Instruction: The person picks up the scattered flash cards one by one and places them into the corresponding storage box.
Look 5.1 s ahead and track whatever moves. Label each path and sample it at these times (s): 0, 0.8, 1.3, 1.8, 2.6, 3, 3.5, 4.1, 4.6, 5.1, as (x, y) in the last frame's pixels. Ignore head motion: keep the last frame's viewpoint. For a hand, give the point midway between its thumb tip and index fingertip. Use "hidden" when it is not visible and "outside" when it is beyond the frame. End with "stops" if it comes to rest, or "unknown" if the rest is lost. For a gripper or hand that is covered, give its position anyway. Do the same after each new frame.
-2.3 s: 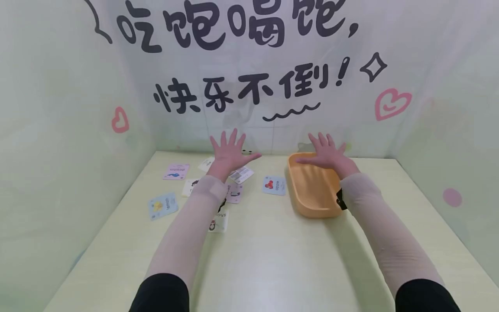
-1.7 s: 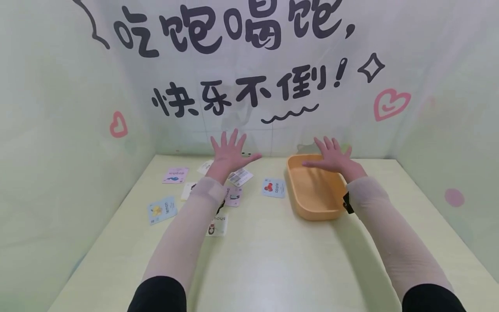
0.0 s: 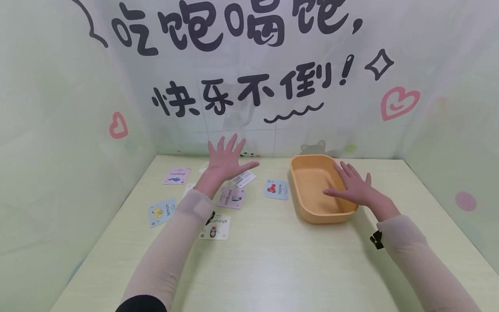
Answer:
right hand: (322, 177) (324, 186) (330, 186) (335, 189) (342, 187) stops

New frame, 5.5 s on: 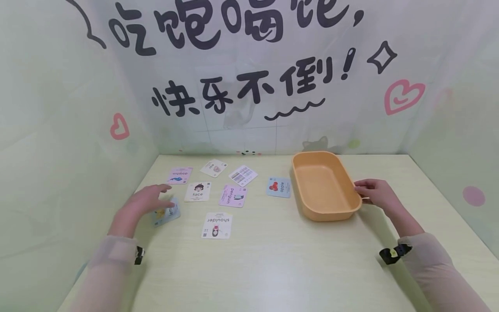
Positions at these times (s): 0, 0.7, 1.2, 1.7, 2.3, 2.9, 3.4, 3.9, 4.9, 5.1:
blue lemon flash card: (166, 211) (166, 211) (166, 212) (167, 210) (168, 208) (172, 200) (175, 196) (179, 191) (194, 185) (198, 184)
left hand: (167, 196) (150, 212) (149, 213) (149, 211) (150, 201) (152, 195) (156, 190) (159, 186) (175, 178) (179, 177)

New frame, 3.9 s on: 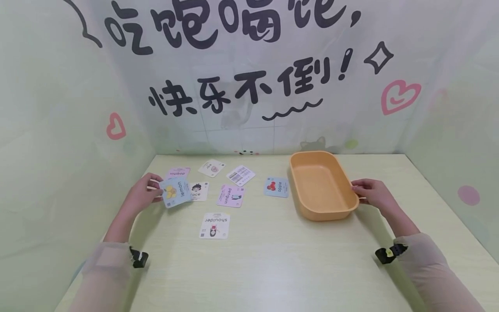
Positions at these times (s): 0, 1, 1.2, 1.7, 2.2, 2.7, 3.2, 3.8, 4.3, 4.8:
blue lemon flash card: (176, 192) (192, 185) (195, 184) (207, 181) (216, 180) (225, 178) (237, 175) (251, 174) (265, 173) (284, 173)
left hand: (157, 186) (173, 178) (177, 177) (189, 174) (197, 173) (206, 172) (218, 169) (232, 166) (246, 166) (265, 166)

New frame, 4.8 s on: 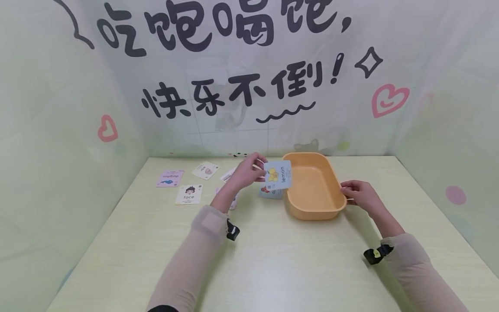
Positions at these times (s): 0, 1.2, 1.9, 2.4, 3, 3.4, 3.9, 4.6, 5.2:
blue lemon flash card: (278, 175) (311, 186) (316, 193) (317, 192) (316, 196) stops
left hand: (259, 168) (294, 177) (301, 182) (299, 180) (294, 174) (284, 174) (262, 178) (223, 203) (199, 217)

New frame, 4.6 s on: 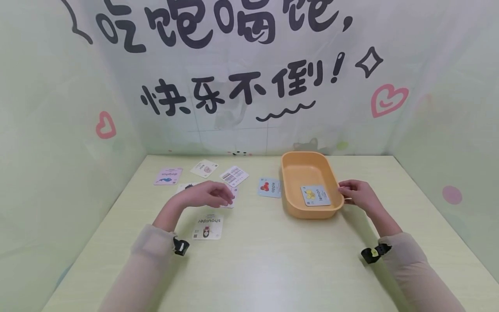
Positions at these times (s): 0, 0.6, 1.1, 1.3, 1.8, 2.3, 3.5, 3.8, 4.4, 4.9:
white shoulder flash card: (207, 227) (207, 227) (207, 227) (207, 227) (208, 227) (210, 223) (229, 200) (239, 196) (263, 186) (281, 183)
left hand: (223, 202) (199, 216) (193, 226) (193, 226) (193, 226) (195, 222) (213, 202) (222, 197) (245, 189) (264, 184)

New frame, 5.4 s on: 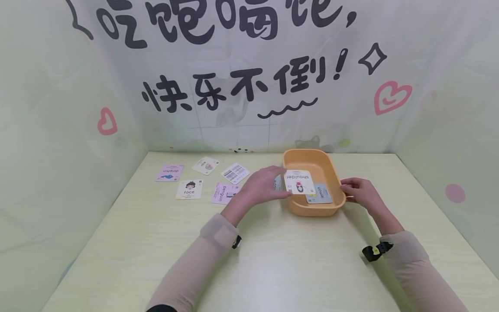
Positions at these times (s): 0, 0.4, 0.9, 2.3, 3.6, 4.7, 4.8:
white shoulder flash card: (299, 183) (309, 185) (316, 186) (318, 196) stops
left hand: (282, 182) (292, 184) (300, 184) (302, 195) (300, 182) (262, 162) (256, 160)

